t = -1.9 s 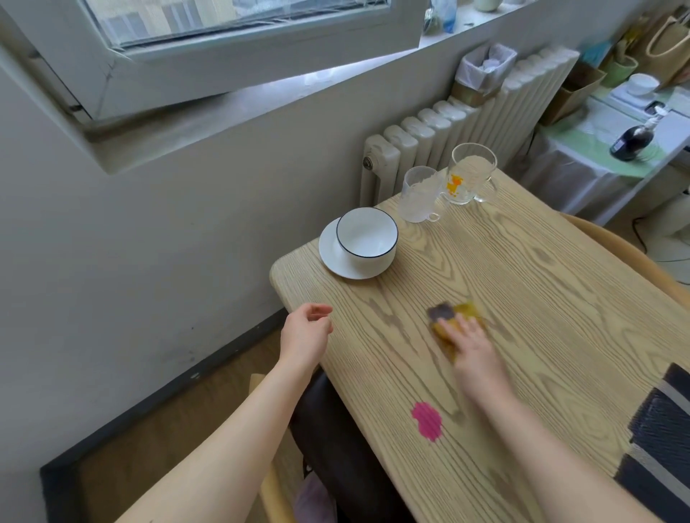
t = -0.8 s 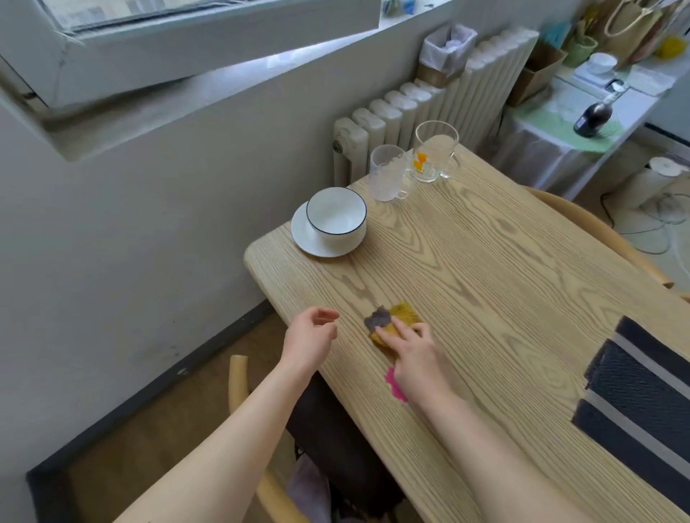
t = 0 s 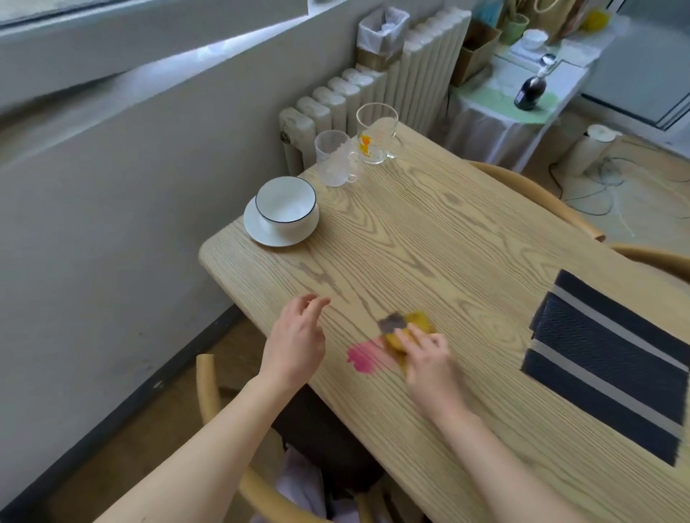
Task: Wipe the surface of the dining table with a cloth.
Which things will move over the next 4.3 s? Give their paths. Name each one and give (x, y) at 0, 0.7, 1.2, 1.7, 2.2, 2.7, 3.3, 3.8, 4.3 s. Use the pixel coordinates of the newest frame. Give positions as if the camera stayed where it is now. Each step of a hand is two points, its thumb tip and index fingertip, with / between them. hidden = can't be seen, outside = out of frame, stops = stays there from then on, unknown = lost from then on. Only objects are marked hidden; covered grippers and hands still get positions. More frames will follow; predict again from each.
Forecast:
yellow and grey cloth: (406, 332) (364, 336) (340, 341) (412, 305) (455, 309) (391, 288) (313, 287) (316, 272) (372, 250)
left hand: (317, 322)/(327, 292) (307, 324)/(317, 302) (314, 324)/(324, 305) (304, 323)/(315, 302) (304, 312)/(317, 289) (293, 297)/(304, 275) (267, 273)/(276, 256) (260, 260)/(250, 238) (265, 235)/(271, 234)
right hand: (411, 352)/(399, 324) (368, 375)/(354, 343) (357, 371)/(333, 334) (408, 331)/(406, 297) (455, 332)/(452, 299) (396, 316)/(386, 282) (335, 305)/(305, 285) (331, 293)/(307, 267) (381, 271)/(367, 243)

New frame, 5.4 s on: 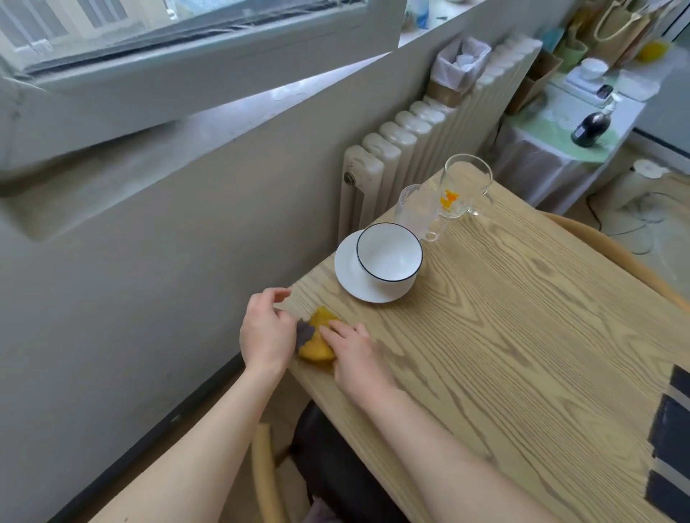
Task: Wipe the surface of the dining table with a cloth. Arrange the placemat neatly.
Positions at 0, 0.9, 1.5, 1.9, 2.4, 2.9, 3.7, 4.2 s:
yellow and grey cloth: (317, 335) (336, 345) stops
dark striped placemat: (671, 464) (671, 464) (678, 479) outside (494, 442) (446, 446) (478, 441) (478, 441)
dark striped placemat: (679, 386) (679, 386) (679, 386) (679, 386) (679, 386) (679, 386) (687, 440) outside
left hand: (275, 312)/(286, 291) (603, 410)/(606, 389) (669, 474)/(635, 432) (657, 457)/(641, 428) (542, 440)/(529, 400) (484, 490)/(466, 418) (645, 439)/(619, 393) (654, 420)/(635, 385)
right hand: (340, 356)/(319, 319) outside outside outside (587, 457)/(595, 443) (538, 462)/(543, 441) outside outside

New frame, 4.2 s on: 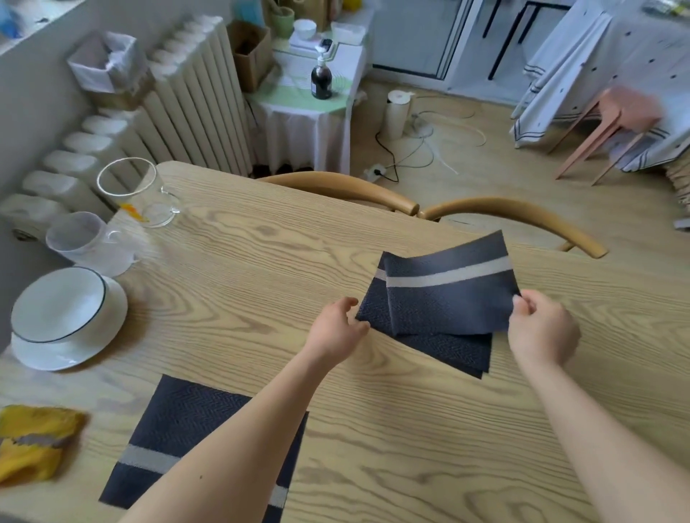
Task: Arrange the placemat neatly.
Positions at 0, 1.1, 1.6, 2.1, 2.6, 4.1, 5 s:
dark striped placemat: (448, 288) (298, 240) stops
dark striped placemat: (426, 343) (426, 343) (426, 343) (433, 324) (566, 404) (519, 479) outside
left hand: (365, 320)/(354, 296) (302, 285)/(298, 258) (361, 312)/(359, 284) (377, 320)/(358, 298) (459, 398)/(457, 383) (460, 506)/(465, 490) outside/(556, 480)
right hand: (523, 299)/(519, 297) (378, 267)/(387, 254) (458, 329)/(501, 334) (468, 353)/(486, 357) (595, 371)/(625, 418) (511, 510)/(495, 429) outside/(582, 504)

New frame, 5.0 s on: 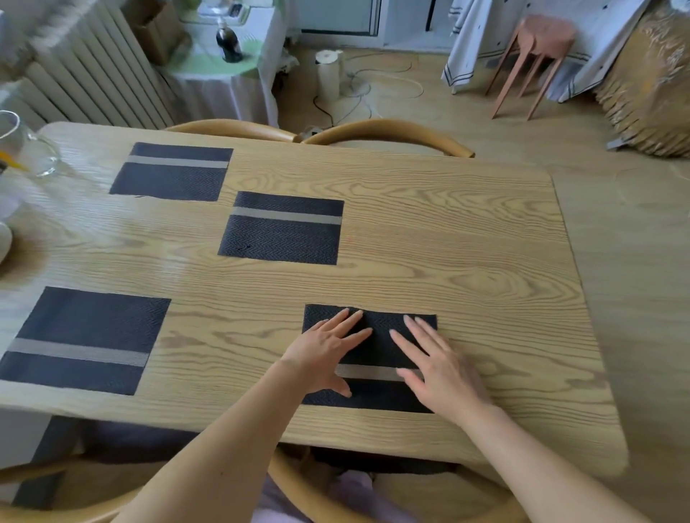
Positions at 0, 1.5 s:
dark striped placemat: (370, 358) (368, 332)
dark striped placemat: (282, 228) (339, 209)
left hand: (352, 387)/(372, 320) (301, 230)/(296, 200)
right hand: (397, 373)/(390, 333) (352, 224)/(357, 200)

